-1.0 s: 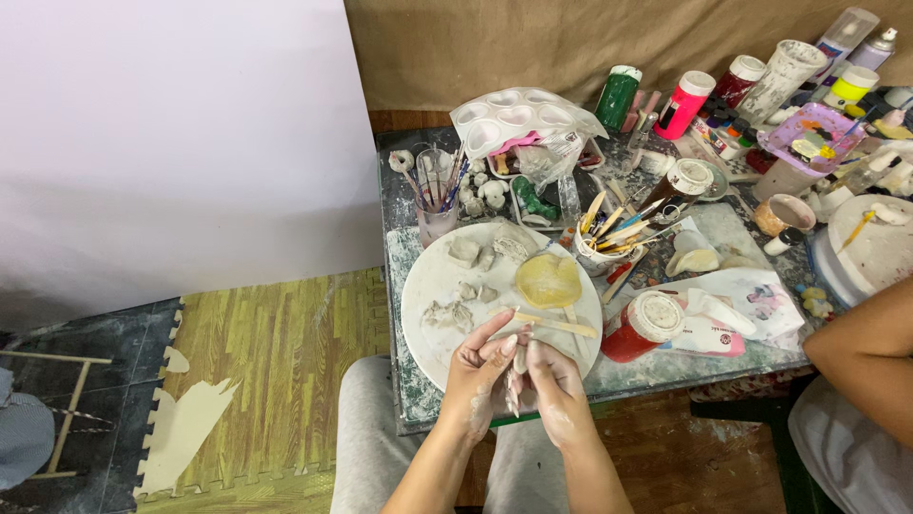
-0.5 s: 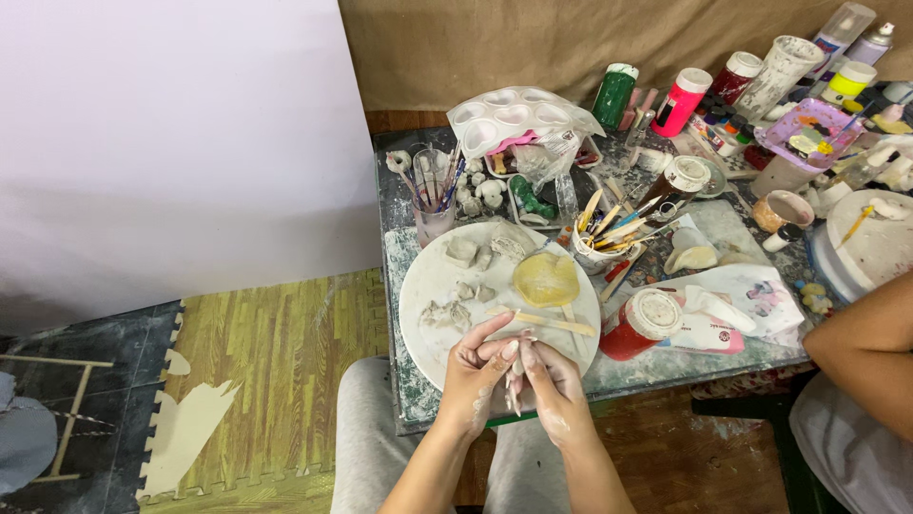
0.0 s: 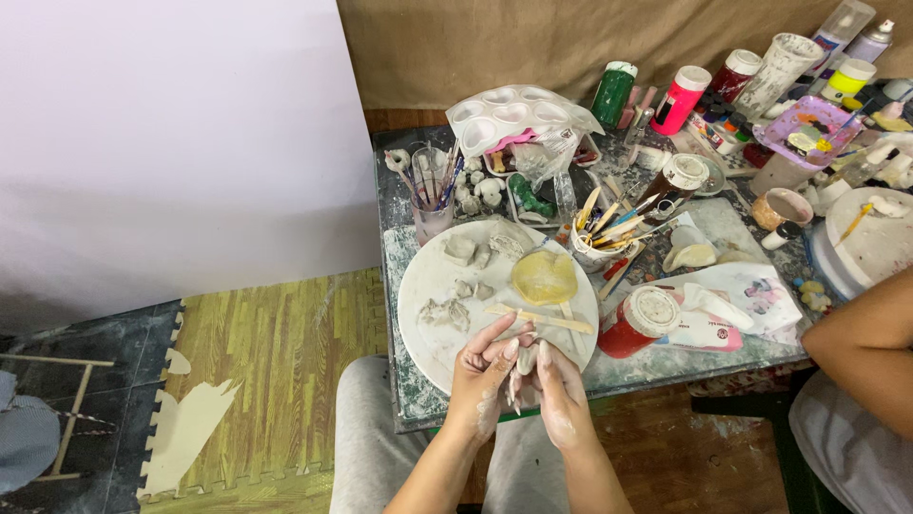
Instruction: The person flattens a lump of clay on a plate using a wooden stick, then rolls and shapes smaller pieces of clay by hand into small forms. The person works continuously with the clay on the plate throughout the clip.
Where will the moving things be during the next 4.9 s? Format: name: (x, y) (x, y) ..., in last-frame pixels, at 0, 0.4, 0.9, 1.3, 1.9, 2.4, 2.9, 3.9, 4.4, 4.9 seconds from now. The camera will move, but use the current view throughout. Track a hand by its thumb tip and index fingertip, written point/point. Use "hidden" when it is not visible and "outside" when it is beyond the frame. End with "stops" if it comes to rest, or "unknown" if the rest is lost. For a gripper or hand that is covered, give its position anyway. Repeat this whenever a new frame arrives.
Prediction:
small light gray clay piece: (526, 358) (520, 357) (528, 353) (525, 346) (477, 333) (440, 323) (454, 311) (463, 307) stops
left hand: (513, 347)/(513, 317) (514, 347)/(510, 312) (517, 348)/(505, 312) (516, 347)/(510, 314) (511, 346)/(520, 319) (426, 324)/(426, 298) (434, 314)/(449, 287) (441, 307)/(460, 283) (444, 307)/(466, 281) (444, 307)/(468, 280)
right hand: (547, 354)/(522, 366) (532, 352)/(511, 354) (542, 358)/(515, 351) (525, 353)/(515, 365) (520, 346)/(508, 345) (487, 227)/(482, 210) (447, 180)/(452, 168) (491, 366)/(495, 339) (494, 364)/(477, 310) (489, 368)/(474, 320)

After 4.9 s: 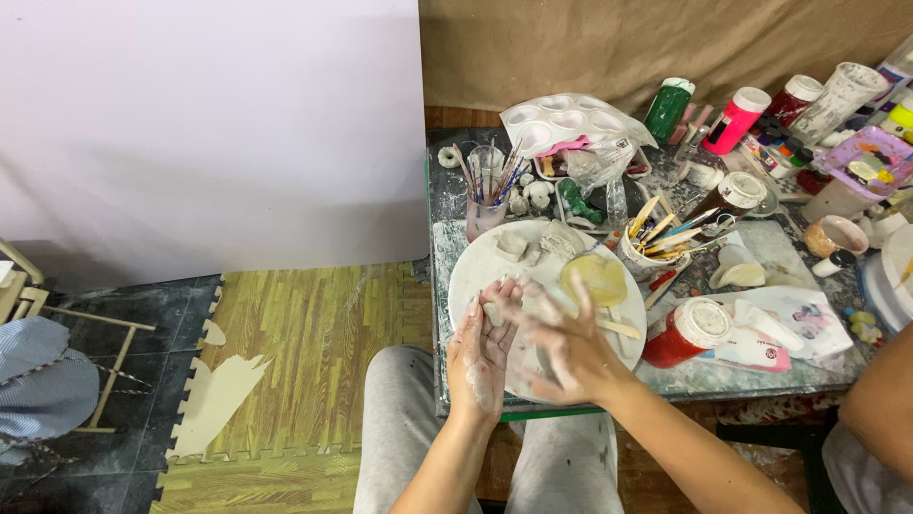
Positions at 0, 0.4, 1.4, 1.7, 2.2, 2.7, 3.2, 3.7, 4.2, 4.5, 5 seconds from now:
small light gray clay piece: (494, 311) (499, 313) (507, 313) (515, 318) (513, 315) (515, 314) (519, 318) (520, 322) (528, 328) (564, 318) (553, 325)
left hand: (473, 307)/(498, 283) (463, 306)/(503, 282) (471, 307)/(509, 283) (482, 307)/(514, 284) (493, 306)/(511, 284) (495, 310)/(510, 283) (483, 308)/(516, 285) (481, 321)/(509, 287) (480, 324)/(513, 293) (532, 337)/(529, 301) (556, 349)/(535, 306)
right hand: (511, 372)/(501, 323) (517, 375)/(498, 314) (533, 367)/(539, 349) (540, 344)/(564, 315) (526, 371)/(532, 345) (527, 380)/(521, 339) (533, 350)/(560, 311) (522, 338)/(525, 311) (528, 341)/(527, 317) (581, 320)/(565, 304) (571, 326)/(551, 309)

